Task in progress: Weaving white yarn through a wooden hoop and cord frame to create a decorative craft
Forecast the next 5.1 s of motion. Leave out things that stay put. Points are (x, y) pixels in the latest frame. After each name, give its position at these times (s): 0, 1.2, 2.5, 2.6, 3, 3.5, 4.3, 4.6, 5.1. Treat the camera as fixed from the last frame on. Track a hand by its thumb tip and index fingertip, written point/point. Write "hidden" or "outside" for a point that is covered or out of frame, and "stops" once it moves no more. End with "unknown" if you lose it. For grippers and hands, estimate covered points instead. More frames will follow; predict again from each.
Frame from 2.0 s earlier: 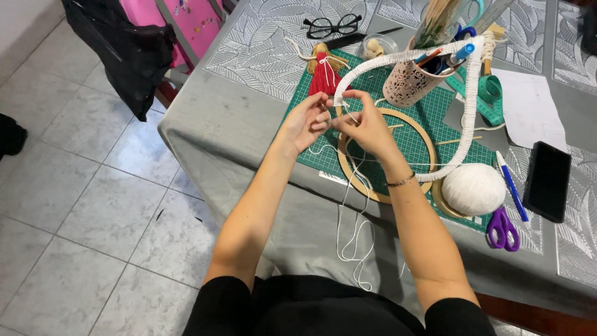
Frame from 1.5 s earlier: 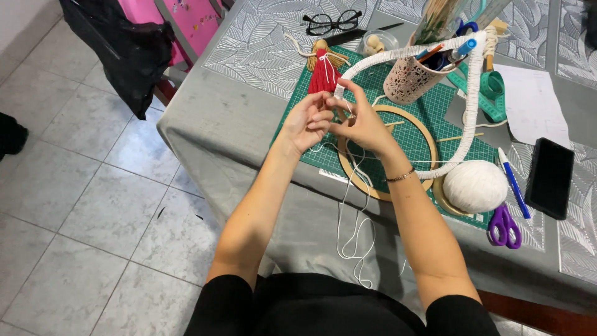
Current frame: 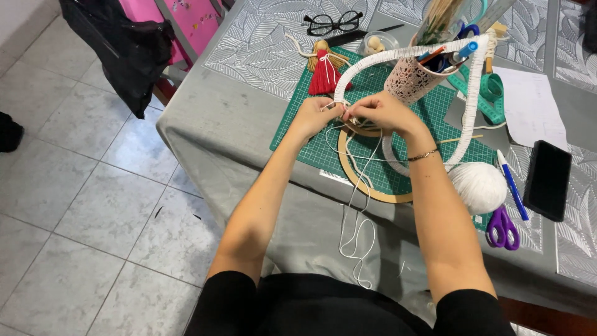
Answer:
white yarn strand: (353, 198) (353, 198) (353, 197) (353, 198) (354, 186) (307, 176) (323, 178) (326, 196) (326, 199)
left hand: (346, 107)/(345, 109) (337, 108)/(337, 103) (332, 112)/(328, 105) (333, 110)/(330, 107) (296, 123)/(302, 136) (268, 277)/(282, 246) (311, 239)/(309, 233) (309, 258)/(301, 237) (349, 130)/(345, 129)
right hand: (350, 116)/(345, 118) (345, 112)/(345, 105) (332, 109)/(336, 114) (332, 109)/(337, 115) (333, 115)/(339, 122) (336, 101)/(346, 111) (335, 114)/(345, 120) stops

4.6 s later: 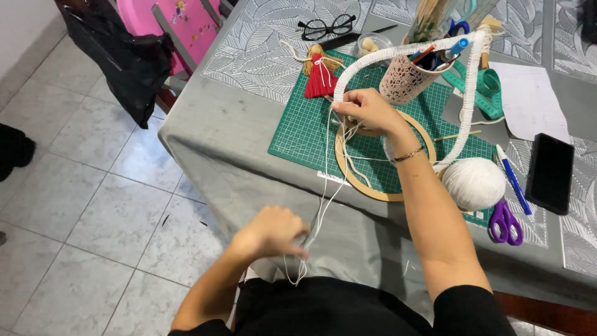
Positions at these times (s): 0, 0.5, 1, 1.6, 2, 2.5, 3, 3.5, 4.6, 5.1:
white yarn strand: (324, 196) (324, 199) (312, 194) stops
left hand: (309, 259)/(301, 239) (345, 130)/(341, 130) (321, 170)/(315, 159) (319, 113)/(323, 112) (326, 110)/(325, 101) (322, 104)/(325, 103) (321, 107)/(317, 102) (351, 111)/(355, 104) (330, 112)/(328, 116) (332, 114)/(335, 129)
right hand: (331, 113)/(342, 118) (331, 111)/(340, 117) (329, 112)/(339, 117) (353, 108)/(355, 105) (362, 102)/(361, 93) (341, 106)/(342, 102) (352, 106)/(354, 108) (342, 103)/(342, 103) (334, 112)/(342, 106) (334, 110)/(340, 104)

